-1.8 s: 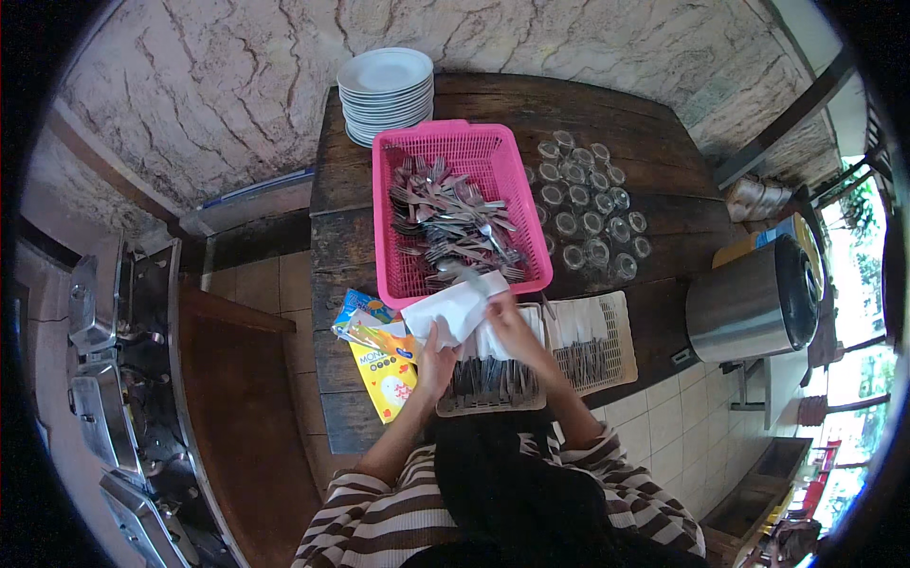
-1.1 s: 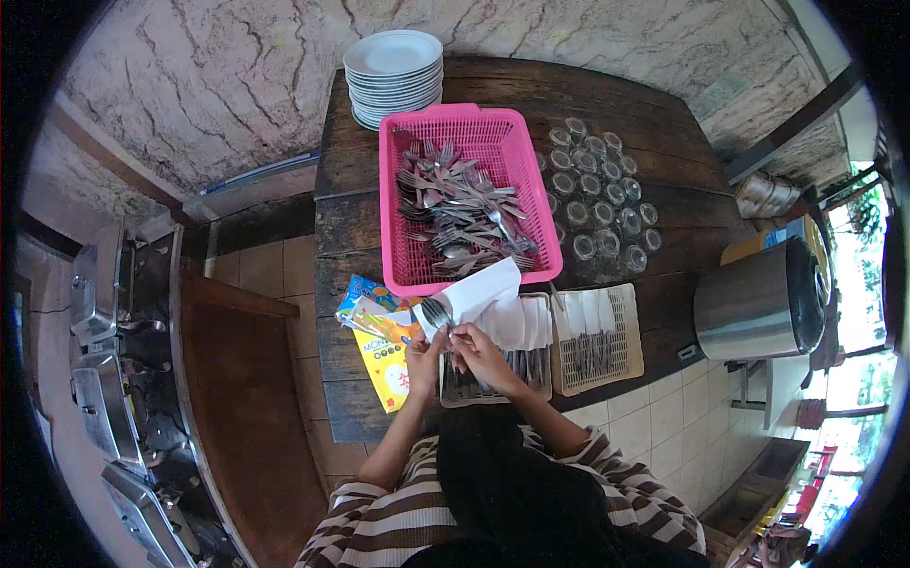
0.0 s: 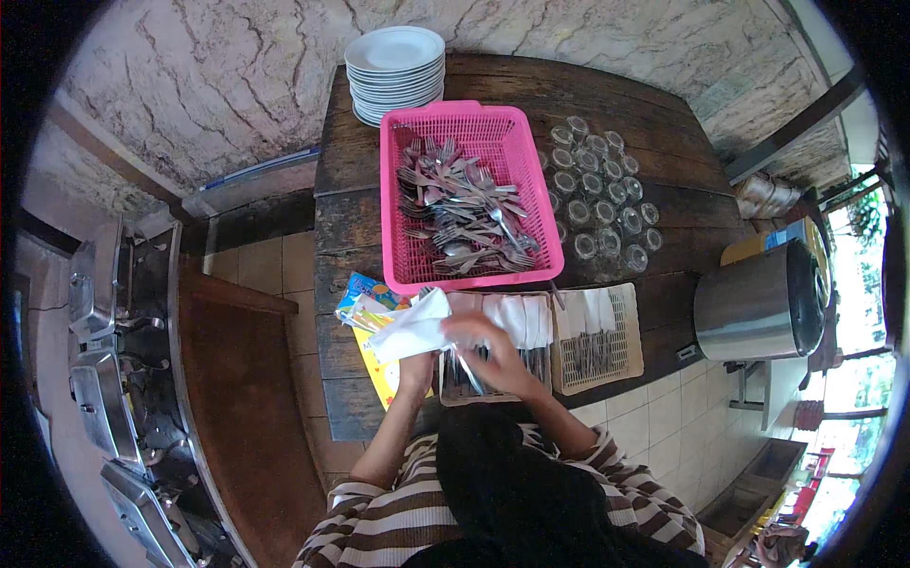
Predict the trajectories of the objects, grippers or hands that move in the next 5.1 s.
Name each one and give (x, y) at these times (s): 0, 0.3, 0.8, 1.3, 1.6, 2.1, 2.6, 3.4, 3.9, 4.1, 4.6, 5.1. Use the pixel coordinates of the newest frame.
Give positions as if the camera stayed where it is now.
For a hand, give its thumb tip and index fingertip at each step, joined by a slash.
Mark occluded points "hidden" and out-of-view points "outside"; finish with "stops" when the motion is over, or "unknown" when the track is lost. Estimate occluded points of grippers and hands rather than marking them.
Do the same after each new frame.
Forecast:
white paper napkin: (412, 328) (425, 336) (429, 315) (432, 297) (452, 292) (454, 282) (465, 287) (456, 291) (421, 287) (430, 293) (461, 306) (530, 318)
metal spoon and fork pair: (466, 368) (468, 364) (450, 375) (458, 365) (462, 357) (471, 341) (473, 348) (462, 333) (456, 324) (464, 326) (490, 334) (541, 347)
left hand: (427, 325)/(425, 310) (440, 329)/(434, 311) (446, 330)/(440, 312) (445, 324)/(439, 309) (436, 323)/(445, 305) (435, 308)/(437, 300) (459, 304)/(449, 297) (446, 301)/(456, 296) (393, 292)/(409, 277) (395, 292)/(418, 271) (454, 300)/(455, 293) (514, 300)/(508, 290)
right hand: (454, 349)/(451, 325) (462, 311)/(465, 300) (471, 291)/(468, 286) (460, 303)/(456, 297) (470, 292)/(465, 284) (477, 286)/(475, 274) (471, 293)/(476, 278) (460, 313)/(468, 292) (462, 336)/(471, 324) (467, 335)/(471, 329) (502, 327)/(494, 324) (547, 336)/(546, 337)

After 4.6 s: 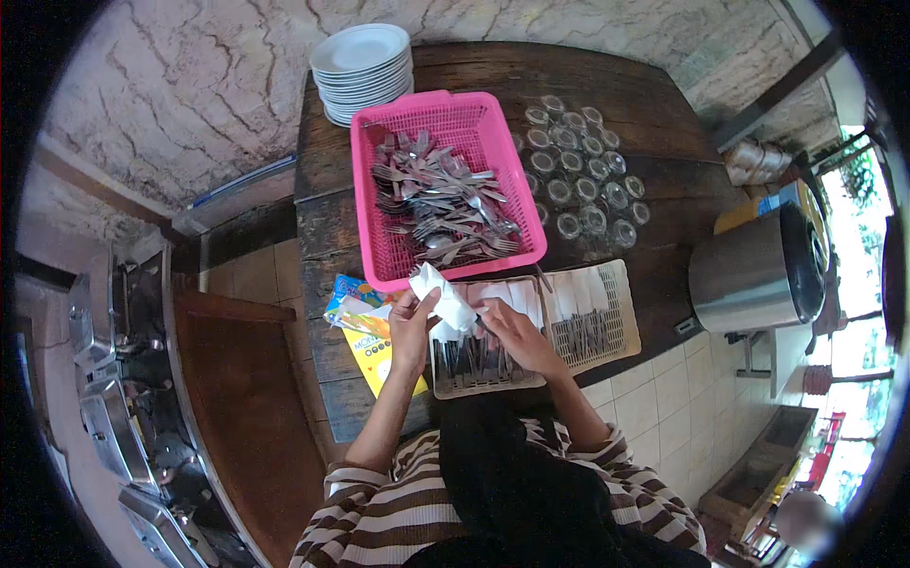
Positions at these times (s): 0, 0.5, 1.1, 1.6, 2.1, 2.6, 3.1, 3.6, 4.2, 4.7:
white paper napkin: (442, 300) (514, 305) (596, 299) (592, 294) (600, 285) (596, 281) (615, 279) hidden hidden hidden
metal spoon and fork pair: (475, 325) (529, 334) (596, 335) (592, 327) (598, 322) hidden hidden hidden hidden hidden
left hand: (435, 294)/(436, 287) (497, 288)/(490, 278) (592, 304)/(576, 281) (586, 292)/(572, 280) (601, 302)/(604, 276) (595, 306)/(597, 280) (571, 285)/(569, 261) (414, 261)/(414, 247) (422, 250)/(426, 248) (433, 256)/(433, 247)
right hand: (485, 317)/(479, 314) (534, 322)/(534, 322) (603, 329)/(599, 328) (598, 324)/(592, 326) (594, 322)/(590, 316) (598, 328)/(605, 309) (593, 295)/(592, 281) (470, 255)/(466, 247) (451, 243)/(458, 234) (439, 246)/(450, 229)

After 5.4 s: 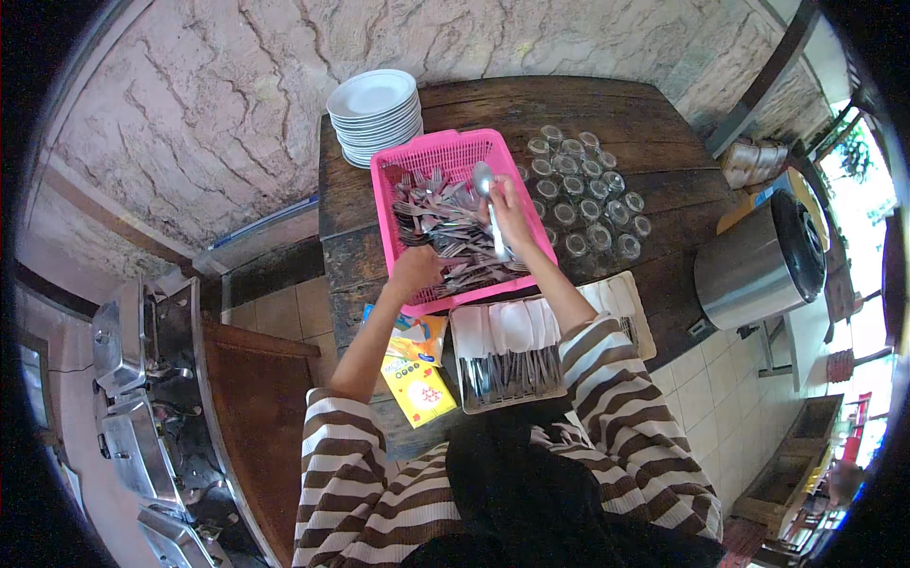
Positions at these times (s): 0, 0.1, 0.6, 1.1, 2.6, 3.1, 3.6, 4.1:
white paper napkin: hidden hidden hidden hidden (402, 318) (448, 330) (522, 277) (522, 311)
metal spoon and fork pair: (489, 203) (501, 201) (500, 233) (506, 279) (504, 294) (505, 280) (587, 268) (608, 288)
left hand: (439, 269)/(432, 266) (427, 263)/(420, 263) (469, 290)/(467, 292) (496, 337)/(489, 328) (368, 271)/(369, 268) (451, 293)/(450, 286) (466, 288)/(463, 262) (479, 310)/(468, 285)
right hand: (493, 188)/(489, 187) (504, 190)/(497, 192) (499, 232)/(500, 223) (507, 261)/(501, 259) (481, 301)/(482, 287) (483, 299)/(480, 281) (543, 272)/(539, 260) (570, 291)/(579, 282)

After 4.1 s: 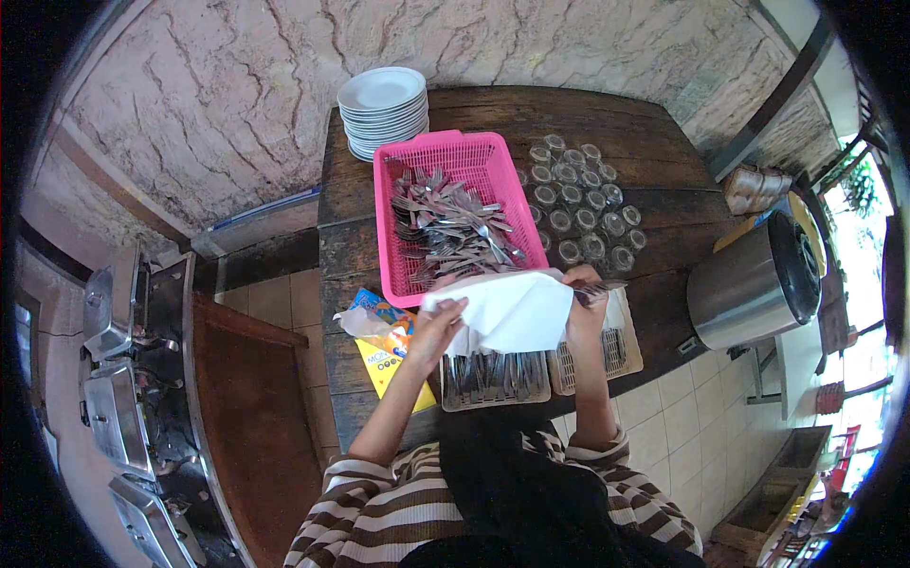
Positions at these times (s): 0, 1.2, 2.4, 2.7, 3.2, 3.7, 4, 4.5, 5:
white paper napkin: (505, 308) (459, 312) (466, 296) (478, 307) (450, 313) (475, 333) (492, 335) (476, 338) (454, 339)
metal spoon and fork pair: (591, 290) (523, 301) (447, 338) (451, 342) (467, 362) (457, 375) (451, 358) (453, 362) (476, 369)
left hand: (462, 305)/(454, 280) (417, 302)/(425, 297) (425, 307)/(435, 312) (429, 310)/(439, 312) (437, 318)/(442, 312) (444, 319)/(452, 321) (442, 316)/(449, 316) (448, 321)/(450, 304) (447, 312)/(455, 299)
right hand: (553, 290)/(563, 282) (518, 317)/(517, 307) (463, 321)/(448, 335) (505, 294)/(497, 287) (461, 327)/(468, 302) (497, 294)/(483, 287) (493, 306)/(475, 300) (462, 329)/(456, 299) (459, 334)/(467, 307)

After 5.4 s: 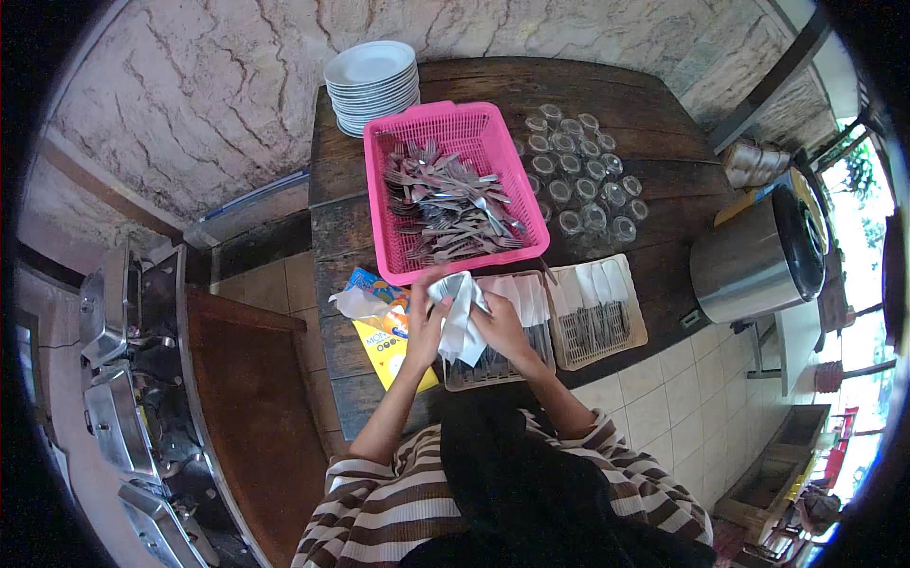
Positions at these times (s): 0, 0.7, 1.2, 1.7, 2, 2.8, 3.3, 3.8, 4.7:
white paper napkin: (459, 315) (466, 304) (449, 303) (452, 293) (455, 299) (469, 307) (463, 296) (468, 301) (573, 300)
metal spoon and fork pair: (488, 349) hidden hidden hidden hidden hidden hidden hidden (584, 335)
left hand: (454, 297)/(446, 275) (448, 289)/(444, 284) (443, 287)/(433, 278) (455, 314)/(437, 298) (448, 297)/(453, 287) (456, 298)/(464, 288) (442, 284)/(441, 279) (444, 279)/(453, 275) (552, 304)/(541, 295)
right hand: (470, 306)/(468, 296) (470, 301)/(480, 290) (482, 297)/(480, 296) (486, 295)/(489, 295) (476, 304)/(483, 301) (488, 303)/(469, 322) (489, 316)/(481, 311) (488, 326)/(487, 316) (591, 325)/(585, 337)

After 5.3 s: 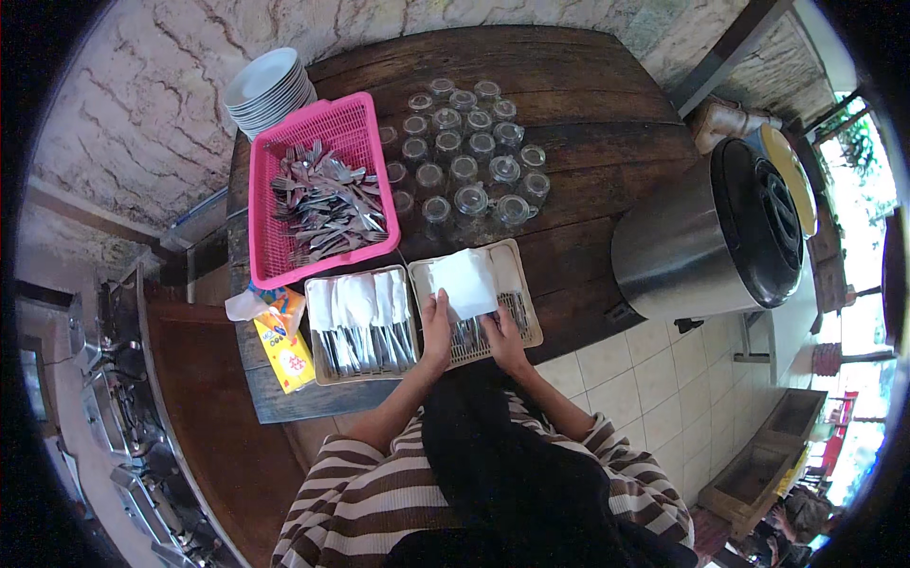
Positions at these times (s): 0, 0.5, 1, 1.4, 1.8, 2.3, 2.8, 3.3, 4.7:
white paper napkin: (465, 283) (464, 281) (462, 283) (450, 287) (447, 287) (446, 282) (452, 278) (446, 276) (442, 280)
metal spoon and fork pair: (491, 318) hidden hidden hidden hidden (457, 314) (462, 316) (464, 320) hidden
left hand: (441, 293)/(452, 298) (441, 286)/(440, 281) (448, 279)/(460, 275) (443, 282)/(458, 277) (432, 279)/(446, 273) (449, 273)/(449, 278) (458, 268)/(443, 267) (453, 309)/(457, 277) (327, 343)/(315, 314)
right hand: (483, 318)/(486, 304) (484, 305)/(479, 297) (486, 303)/(477, 304) (469, 307)/(463, 317) (461, 308)/(453, 309) (457, 305)/(459, 306) (462, 306)/(467, 302) (466, 303)/(470, 302) (368, 240)/(368, 233)

